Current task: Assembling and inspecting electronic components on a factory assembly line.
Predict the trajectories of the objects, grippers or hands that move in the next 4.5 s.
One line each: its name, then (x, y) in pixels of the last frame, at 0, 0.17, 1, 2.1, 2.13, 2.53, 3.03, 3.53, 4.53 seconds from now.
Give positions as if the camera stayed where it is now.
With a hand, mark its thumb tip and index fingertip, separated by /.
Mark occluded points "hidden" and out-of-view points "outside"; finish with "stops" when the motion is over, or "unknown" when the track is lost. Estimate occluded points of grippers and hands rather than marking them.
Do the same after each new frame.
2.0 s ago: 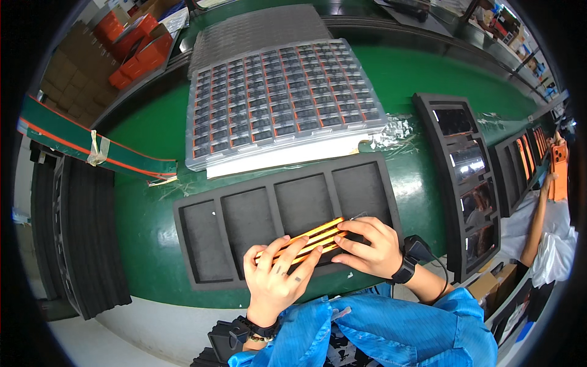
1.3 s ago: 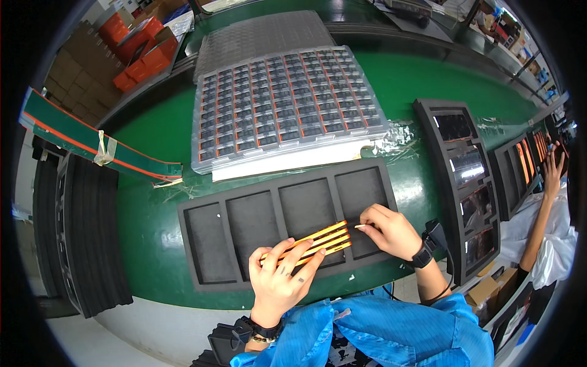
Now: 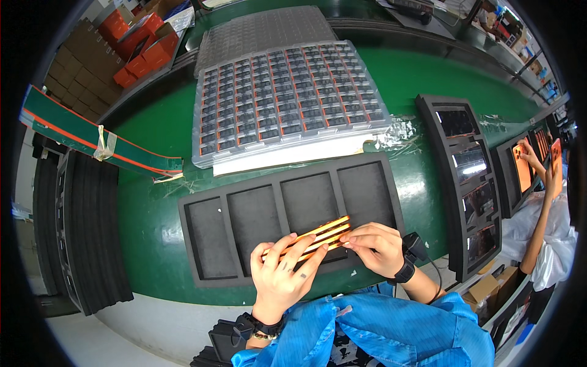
first bunch of four orange phones: (310, 241) (309, 242) (312, 241) (317, 251) (316, 250) (276, 243) (283, 234) (287, 234) (299, 235)
right hand: (346, 246)/(349, 241) (346, 249)/(348, 244) (350, 246)/(350, 241) (337, 249)/(339, 214) (335, 250)/(334, 216) (296, 250)/(302, 203) (316, 215)/(310, 204) (328, 217)/(332, 196) (398, 215)/(404, 189)

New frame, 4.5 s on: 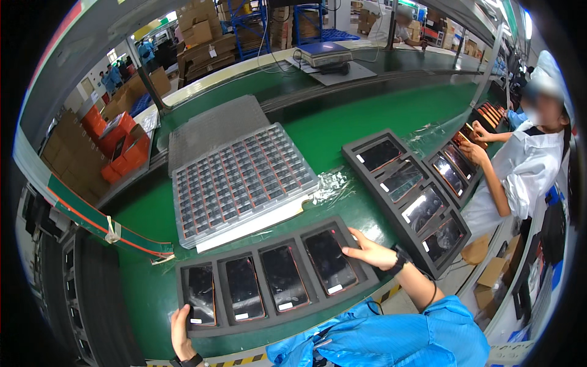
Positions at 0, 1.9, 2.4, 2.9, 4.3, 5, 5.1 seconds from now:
black foam tray with four closed slots: (268, 280) (419, 194) stops
black foam tray with notched dividers: (73, 298) (73, 298) (73, 298) (80, 317) (195, 326) (247, 300) (244, 293)
first bunch of four orange phones: (266, 283) (421, 194) stops
second bunch of four orange phones: (72, 298) (72, 298) (72, 298) (79, 317) (206, 308) (271, 280) (271, 279)
left hand: (186, 307)/(185, 310) (106, 363)/(102, 361) (112, 360)/(93, 358) (117, 365)/(103, 356) (200, 340)/(199, 334) (209, 313)/(204, 308) (222, 308)/(207, 304)
right hand: (346, 248)/(349, 226) (469, 225)/(473, 218) unknown

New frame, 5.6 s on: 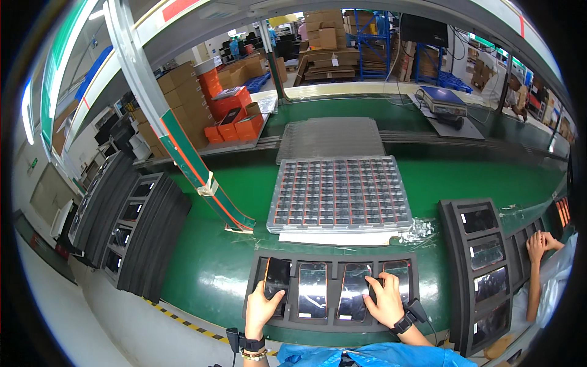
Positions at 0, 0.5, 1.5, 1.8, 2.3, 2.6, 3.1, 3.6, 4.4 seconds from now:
second bunch of four orange phones: (316, 288) (313, 284) (306, 291) (318, 295) (328, 296) (321, 293) (334, 293) (374, 294) (323, 290)
left hand: (281, 291)/(267, 282) (312, 292)/(299, 276) (303, 287)/(304, 286) (317, 291)/(315, 287) (324, 291)/(324, 288) (318, 287)/(319, 287) (334, 289)/(338, 289) (377, 292)/(376, 289) (320, 305)/(319, 296)
right hand: (367, 296)/(370, 279) (405, 282)/(414, 263) (386, 289)/(390, 273) (386, 289)/(389, 273) (385, 289)/(387, 277) (385, 288)/(387, 277) (385, 289)/(388, 277) (394, 282)/(390, 273) (415, 206)/(416, 197)

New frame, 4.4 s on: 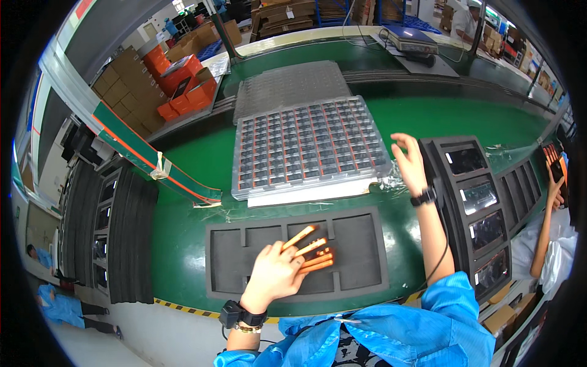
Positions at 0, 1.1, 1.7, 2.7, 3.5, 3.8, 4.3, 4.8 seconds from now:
second bunch of four orange phones: (305, 254) (310, 269) (329, 262) stops
small orange-edged SIM trays: hidden hidden (362, 166) (365, 152) (362, 160) (359, 156) (358, 149) (358, 150)
left hand: (305, 272)/(301, 262) (307, 282)/(303, 263) (331, 270)/(323, 254) (325, 276)/(323, 256) (326, 276)/(324, 257) (326, 276)/(324, 257) stops
right hand: (394, 148)/(394, 138) (362, 123)/(360, 120) (367, 170)/(365, 163) (367, 156)/(365, 150) (364, 164)/(363, 159) (365, 158)/(362, 154) (364, 150)/(362, 145) (361, 155)/(359, 149)

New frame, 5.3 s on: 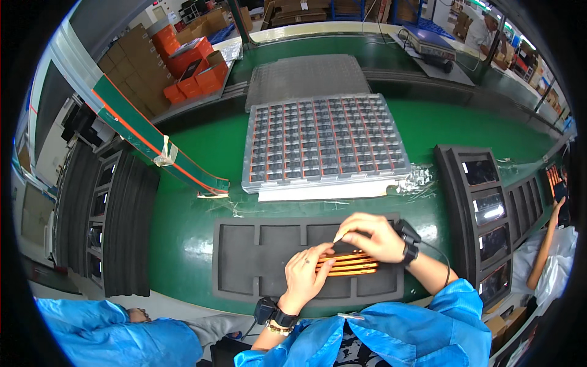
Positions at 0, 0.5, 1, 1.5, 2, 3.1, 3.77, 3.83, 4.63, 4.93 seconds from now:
small orange-edged SIM trays: (336, 241) (328, 261) (336, 258) (329, 252) (330, 250) (347, 250) stops
left hand: (333, 260)/(330, 247) (329, 263)/(329, 255) (330, 264)/(332, 257) (328, 256)/(327, 252) (328, 253)/(327, 248) (342, 253)/(346, 246) (343, 251)/(344, 246) (343, 250)/(344, 245) (343, 252)/(345, 245) (341, 256)/(345, 247)
right hand: (346, 234)/(340, 232) (337, 263)/(330, 257) (343, 264)/(338, 257) (372, 253)/(373, 246) (366, 266)/(367, 256) (374, 246)/(375, 241) (371, 265)/(369, 260) (372, 263)/(371, 259) (357, 278)/(362, 259) (356, 254)/(353, 246)

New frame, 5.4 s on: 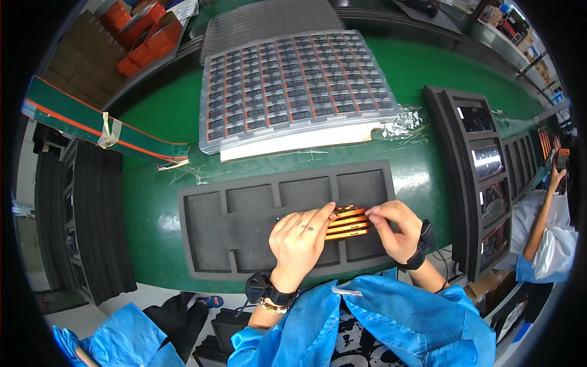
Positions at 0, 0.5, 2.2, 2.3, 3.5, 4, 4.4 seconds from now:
second bunch of four orange phones: (336, 225) (335, 226) (337, 223) (337, 223) (291, 218) (304, 215) (281, 226)
small orange-edged SIM trays: (333, 216) (332, 217) (356, 232) (356, 232) hidden hidden hidden
right hand: (373, 213)/(374, 207) (357, 234)/(358, 231) (361, 235)/(364, 233) (360, 235)/(363, 234) (330, 230)/(333, 196) (319, 217)/(316, 198) (326, 225)/(332, 199)

